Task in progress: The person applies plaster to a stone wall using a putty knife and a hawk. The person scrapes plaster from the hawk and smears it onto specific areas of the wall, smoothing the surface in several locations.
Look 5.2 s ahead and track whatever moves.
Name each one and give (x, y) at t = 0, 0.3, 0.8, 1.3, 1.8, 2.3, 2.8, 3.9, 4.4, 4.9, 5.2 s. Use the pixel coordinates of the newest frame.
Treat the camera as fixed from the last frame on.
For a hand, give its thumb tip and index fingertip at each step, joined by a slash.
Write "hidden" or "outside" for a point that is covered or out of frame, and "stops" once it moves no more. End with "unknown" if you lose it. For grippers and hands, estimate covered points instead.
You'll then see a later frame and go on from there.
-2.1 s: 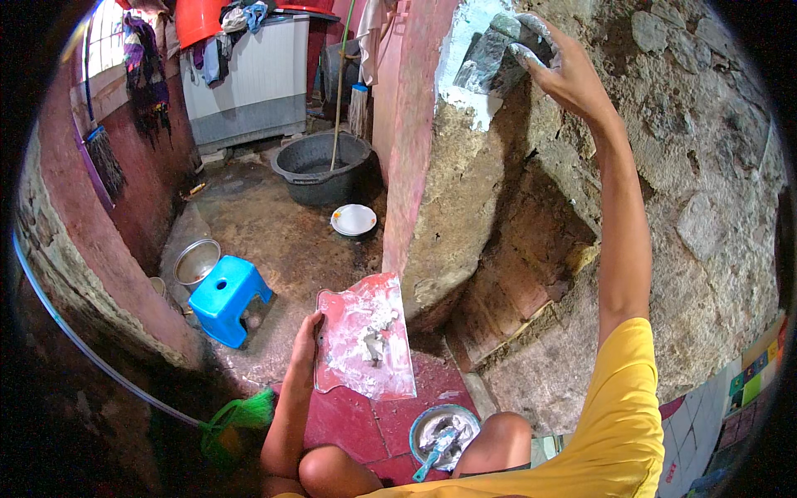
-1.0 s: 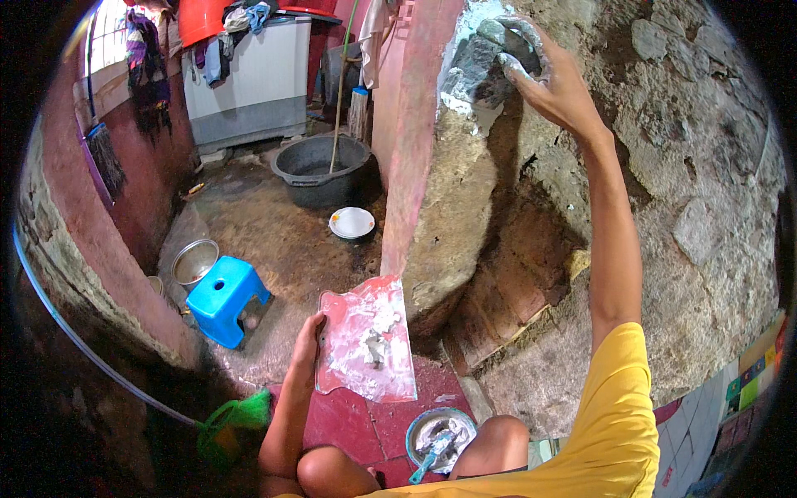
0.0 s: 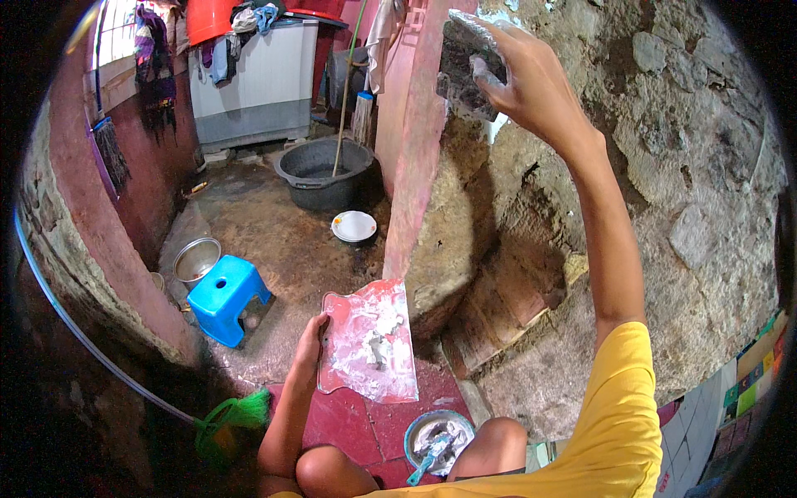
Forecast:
wide metal putty knife: (466, 68) (486, 34) (479, 61) (510, 3) (445, 78) (455, 17) outside (434, 66) (458, 9) (478, 16) (448, 53)
right hand: (486, 67)/(477, 26) (518, 12)/outside (508, 58)/(504, 14) outside (429, 34)/(416, 21) outside outside (448, 45)/(442, 32) outside outside (455, 29)/(462, 14)

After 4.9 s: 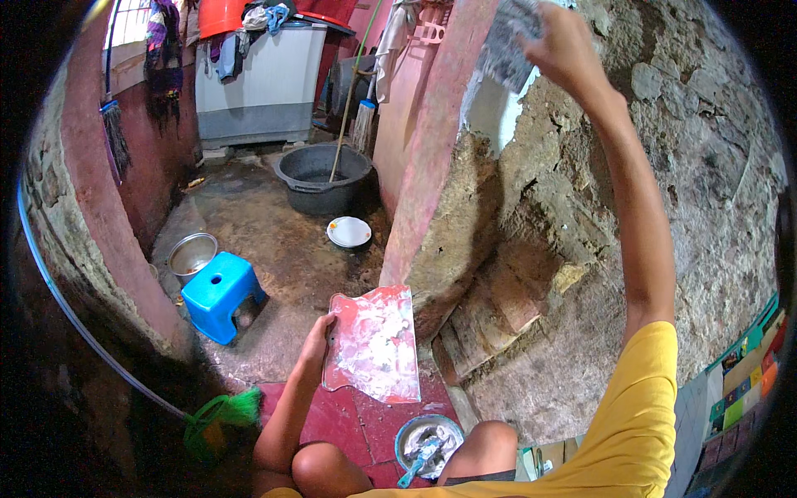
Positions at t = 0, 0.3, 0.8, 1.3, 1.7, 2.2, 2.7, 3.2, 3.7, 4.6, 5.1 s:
wide metal putty knife: (511, 47) (480, 78) (518, 32) (403, 295) (417, 309) (452, 313) (438, 309) (431, 341) (427, 357) (548, 117) (524, 115)
red plaster-smeared tile used as a hawk: (374, 346) (372, 346) (371, 346) (363, 335) (368, 337) (361, 327) (376, 330) (353, 324) (342, 321) (409, 342) (423, 349)
left hand: (332, 313)/(346, 319) (331, 314)/(346, 319) (333, 314)/(349, 316) (322, 313)/(341, 312) (321, 312)/(339, 309) (315, 310)/(334, 310) (336, 319)/(352, 320) (313, 313)/(331, 310) (306, 314)/(323, 308) (360, 334)/(378, 328) (378, 340)/(396, 336)
right hand: (533, 35)/(537, 24) (490, 57)/(497, 43) (554, 4)/outside (420, 278)/(411, 259) (432, 297)/(424, 278) (465, 302)/(460, 289) (456, 324)/(453, 301) (449, 354)/(441, 338) (442, 370)/(434, 359) (583, 130)/(587, 92) (561, 126)/(558, 82)

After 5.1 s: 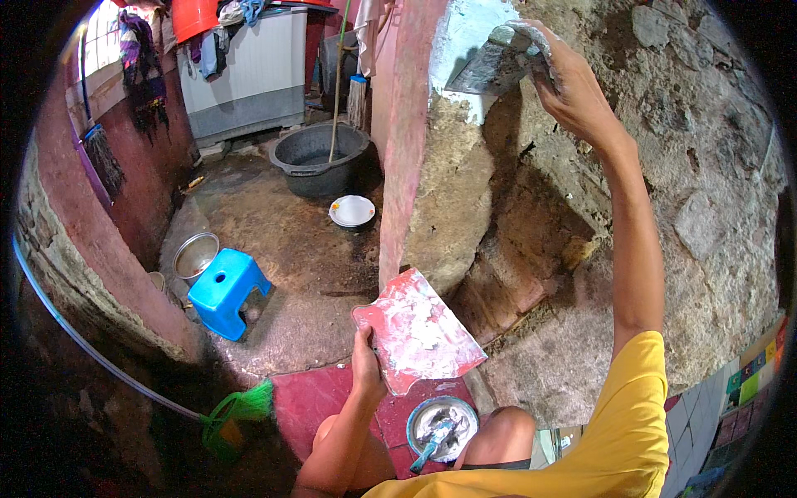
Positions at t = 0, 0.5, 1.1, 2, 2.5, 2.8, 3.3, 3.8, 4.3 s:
wide metal putty knife: (492, 65) (491, 40) (483, 45) (480, 25) (443, 12) (432, 43) outside (425, 32) outside
right hand: (541, 73)/(526, 21) (535, 38)/outside (532, 43)/outside (528, 22)/outside outside (458, 23)/(445, 1) outside (435, 10)/outside outside

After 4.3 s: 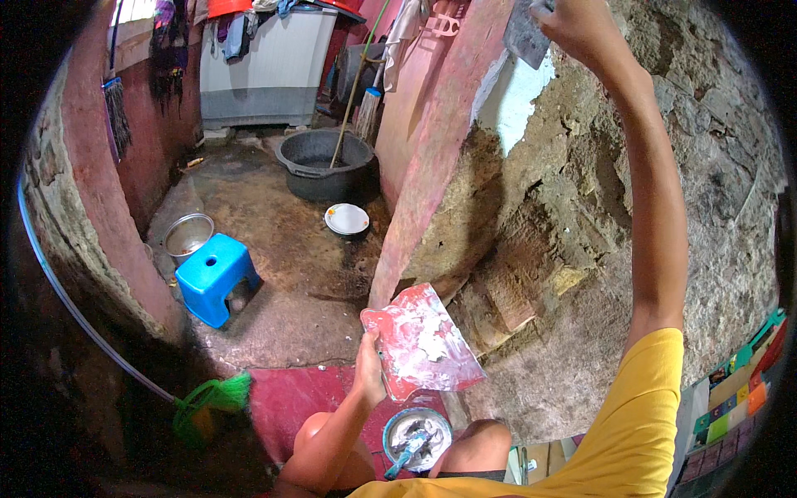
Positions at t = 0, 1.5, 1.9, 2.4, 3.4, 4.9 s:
wide metal putty knife: (528, 32) (515, 36) (511, 39) (526, 25) (559, 119) (438, 348)
red plaster-smeared tile used as a hawk: (420, 342) (418, 344) (420, 342) (421, 342) (398, 334) (369, 349)
left hand: (378, 331)/(397, 328) (380, 331)/(399, 328) (379, 331)/(400, 328) (379, 329)/(402, 325) (349, 322)/(370, 316) (331, 317)/(343, 322)
right hand: (553, 18)/(555, 14) (550, 12)/(545, 4) (530, 20)/(529, 10) (548, 6)/(547, 0) (605, 114)/(612, 85) (452, 334)/(448, 315)

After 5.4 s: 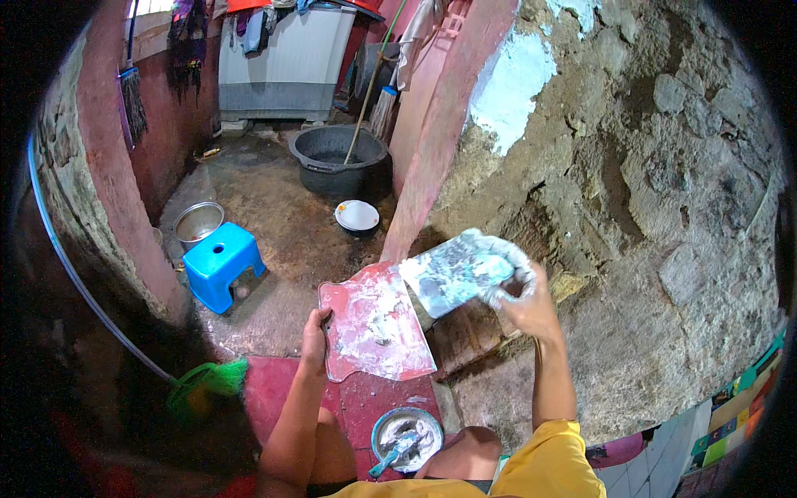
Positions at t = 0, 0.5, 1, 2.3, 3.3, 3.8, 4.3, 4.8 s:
wide metal putty knife: (451, 273) (569, 78) (560, 61) (551, 54) (551, 38) (549, 39) (555, 25) (530, 30)
right hand: (483, 294)/(486, 249) (610, 109)/(602, 108) (596, 84)/(590, 91) (583, 68)/(583, 79) (591, 45)/(599, 49) (573, 42)/(591, 47) (587, 24)/(604, 39) (549, 27)/(577, 40)

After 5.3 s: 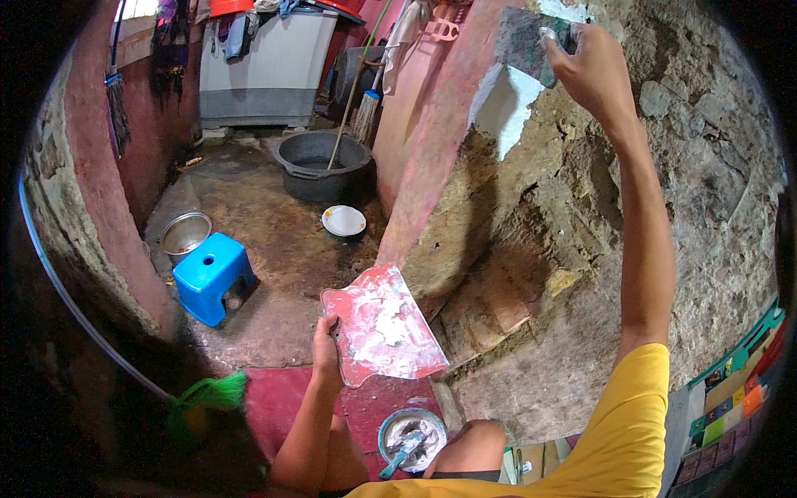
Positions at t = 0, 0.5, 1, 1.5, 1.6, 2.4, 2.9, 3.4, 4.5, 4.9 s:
wide metal putty knife: (529, 45) (526, 51) (553, 31) (553, 34) (554, 32) (513, 54) (520, 41) (564, 20) (488, 309) (577, 27)
red plaster-smeared tile used as a hawk: (381, 326) (380, 326) (379, 328) (380, 327) (381, 328) (384, 329) (382, 329) (386, 329) (375, 331) (401, 333)
left hand: (330, 315)/(347, 314) (331, 315)/(348, 314) (330, 317)/(346, 317) (330, 316)/(347, 315) (330, 316)/(347, 315) (333, 319)/(351, 317) (335, 318)/(354, 317) (335, 318)/(355, 316) (326, 314)/(346, 308) (349, 317)/(369, 317)
right hand: (547, 41)/(568, 52) (544, 48)/(567, 61) (569, 30)/(584, 48) (572, 34)/(591, 57) (575, 29)/(588, 51) (532, 64)/(551, 70) (535, 43)/(555, 47) (582, 30)/(599, 37) (509, 301)/(506, 295) (609, 11)/outside

